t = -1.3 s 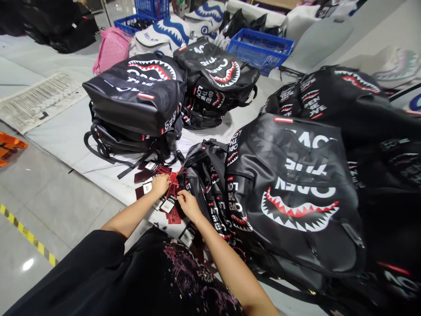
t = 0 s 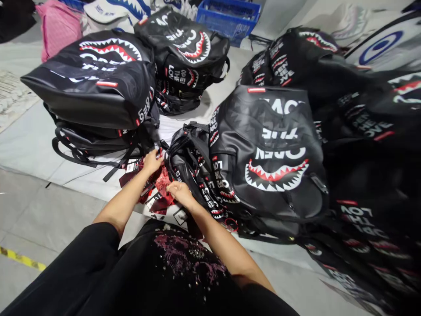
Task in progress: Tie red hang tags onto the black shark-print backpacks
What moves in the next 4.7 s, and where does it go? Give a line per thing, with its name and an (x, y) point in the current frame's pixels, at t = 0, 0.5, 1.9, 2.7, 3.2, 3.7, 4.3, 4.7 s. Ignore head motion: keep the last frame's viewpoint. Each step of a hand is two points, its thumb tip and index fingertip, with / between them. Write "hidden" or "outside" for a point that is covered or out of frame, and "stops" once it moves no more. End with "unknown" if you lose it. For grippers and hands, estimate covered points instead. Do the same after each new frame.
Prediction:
bunch of red hang tags: (150, 184) (152, 197) stops
red hang tag with barcode label: (178, 213) (193, 228) (207, 241) (237, 250) (234, 249) (238, 266) (233, 256) (231, 250)
left hand: (161, 158)/(159, 153) (206, 203)/(204, 203) (235, 218)/(230, 214) (239, 221)/(238, 209) (247, 234)/(250, 229) unknown
right hand: (168, 189)/(170, 192) (205, 210)/(203, 213) (251, 241)/(246, 237) (264, 261)/(256, 253) (260, 234)/(257, 232) (260, 232)/(263, 234) (258, 231)/(261, 233) (252, 233)/(252, 233)

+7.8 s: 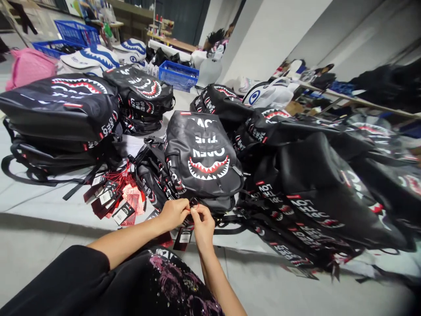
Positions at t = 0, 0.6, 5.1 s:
stack of black shark-print backpacks: (199, 165) (199, 165) (209, 137)
left hand: (187, 210)/(189, 211) (189, 213)/(192, 214) (190, 141)/(190, 140)

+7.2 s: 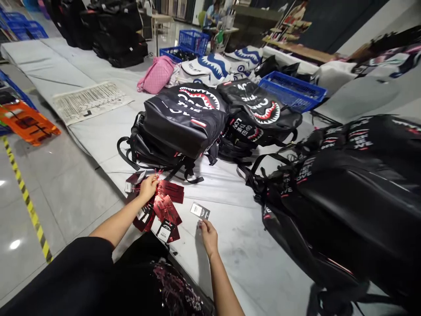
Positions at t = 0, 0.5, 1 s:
bunch of red hang tags: (158, 206) (163, 198) (165, 194)
left hand: (158, 180)/(159, 177) (171, 179)/(172, 176) (176, 179)/(177, 177)
right hand: (203, 222)/(201, 219) (208, 200)/(210, 197) (182, 227)/(190, 221)

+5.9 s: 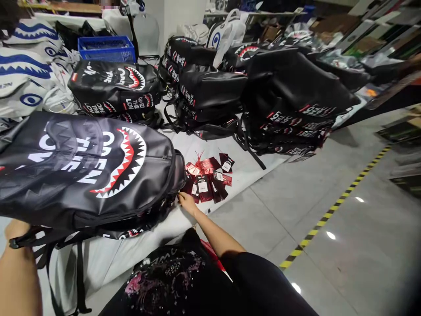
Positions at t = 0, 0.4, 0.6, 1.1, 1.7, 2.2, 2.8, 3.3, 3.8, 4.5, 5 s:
stack of black shark-print backpacks: (92, 176) (119, 178) stops
bunch of red hang tags: (204, 180) (211, 181) (209, 184) (215, 181) (212, 180) stops
red hang tag with barcode label: (226, 163) (226, 163) (226, 163) (226, 163) (229, 167) (225, 169) (223, 171) (224, 169) (225, 166) (228, 162) (228, 162)
red hang tag with barcode label: hidden hidden hidden hidden hidden (242, 191) (227, 191) (228, 195) (223, 232) hidden hidden
right hand: (185, 192)/(182, 193) (215, 168)/(213, 167) (211, 169)/(211, 171) (222, 165)/(217, 167) (242, 173)/(236, 175) (232, 153)/(230, 153) (238, 153)/(236, 153) (234, 159)/(233, 159) unknown

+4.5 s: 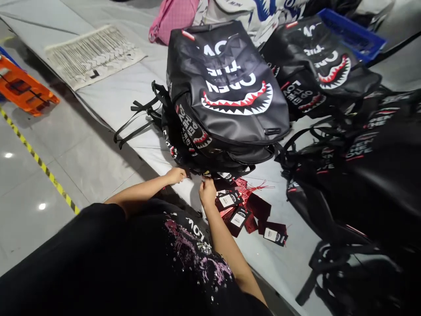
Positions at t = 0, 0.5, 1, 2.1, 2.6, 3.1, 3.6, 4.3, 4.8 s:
red hang tag with barcode label: hidden hidden (176, 191) (193, 186) (194, 183) (192, 184) (189, 184) (184, 187) (185, 188)
left hand: (183, 176)/(185, 177) (190, 177)/(194, 176) (195, 176)/(196, 176) (194, 179)/(200, 180) (197, 176)/(199, 177) (195, 175)/(197, 177) (193, 175)/(194, 177) (195, 178)/(192, 178) (195, 177)/(190, 178)
right hand: (203, 182)/(202, 177) (198, 179)/(197, 179) (204, 177)/(202, 175) (202, 178)/(198, 176) (205, 174)/(202, 174) unknown

